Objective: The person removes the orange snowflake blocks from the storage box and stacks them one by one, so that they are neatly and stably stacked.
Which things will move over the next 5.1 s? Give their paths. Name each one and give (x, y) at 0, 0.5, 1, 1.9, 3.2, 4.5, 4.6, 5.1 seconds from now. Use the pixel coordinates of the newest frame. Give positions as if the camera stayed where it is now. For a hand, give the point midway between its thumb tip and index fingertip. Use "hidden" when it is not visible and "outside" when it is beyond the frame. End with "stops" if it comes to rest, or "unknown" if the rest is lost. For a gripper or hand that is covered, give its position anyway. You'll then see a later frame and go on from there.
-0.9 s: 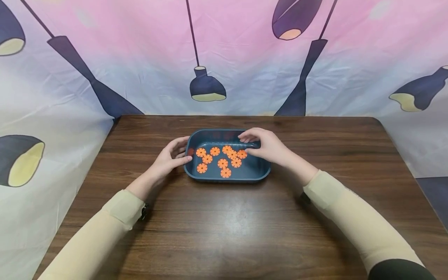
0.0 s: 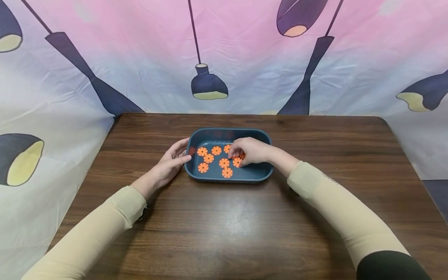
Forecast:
orange snowflake block: (238, 162) (239, 163) (239, 156) (279, 145) (292, 160) stops
right hand: (228, 162) (230, 166) (233, 154) (274, 141) (285, 156) (251, 143) (248, 145) (240, 152)

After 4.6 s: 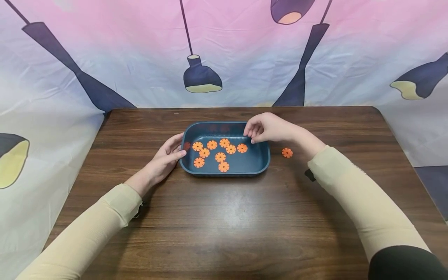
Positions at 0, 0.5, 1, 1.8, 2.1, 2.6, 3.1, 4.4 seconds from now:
orange snowflake block: (242, 148) (242, 148) (242, 148) (240, 152) (240, 152) (240, 146) (254, 138) (287, 149)
right hand: (244, 139) (235, 146) (233, 150) (232, 156) (232, 155) (233, 145) (250, 133) (283, 145)

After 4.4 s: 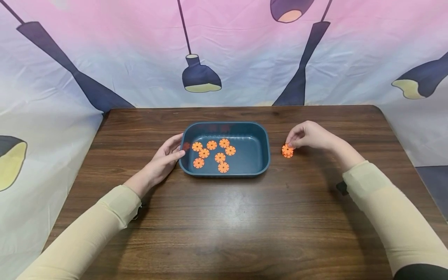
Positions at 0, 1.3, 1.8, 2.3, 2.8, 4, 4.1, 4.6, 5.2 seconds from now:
right hand: (283, 145) (283, 148) (277, 137) (258, 129) (237, 138) (223, 149) stops

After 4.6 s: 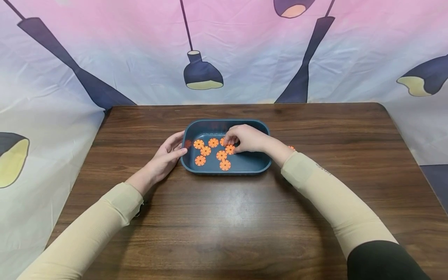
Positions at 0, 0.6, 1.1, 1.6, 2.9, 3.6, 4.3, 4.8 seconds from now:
orange snowflake block: (230, 149) (234, 152) (241, 141) (264, 130) (290, 149) stops
right hand: (223, 149) (226, 150) (235, 137) (259, 126) (285, 145) (284, 146) (277, 133) (254, 130)

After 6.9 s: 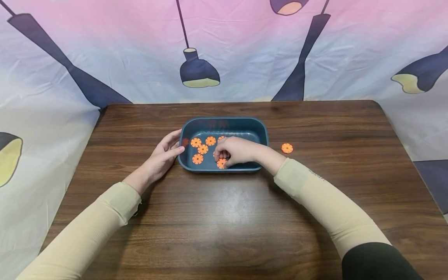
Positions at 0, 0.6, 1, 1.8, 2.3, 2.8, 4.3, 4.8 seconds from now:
orange snowflake block: (222, 163) (231, 156) (243, 145) (279, 137) (288, 145) stops
right hand: (214, 165) (224, 153) (238, 141) (275, 133) (284, 140) (283, 142) (271, 129) (246, 128)

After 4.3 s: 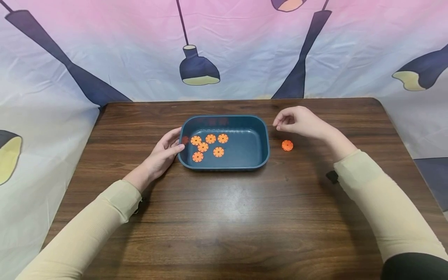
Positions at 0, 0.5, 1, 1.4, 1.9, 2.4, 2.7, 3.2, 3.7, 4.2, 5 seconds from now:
orange snowflake block: (223, 138) (223, 138) (223, 138) (223, 138) (223, 138) (223, 139) (224, 140) (226, 144) (228, 143) (243, 135) (281, 129)
right hand: (271, 127) (246, 126) (231, 132) (223, 136) (216, 138) (215, 139) (216, 140) (216, 146) (223, 141) (238, 131) (279, 124)

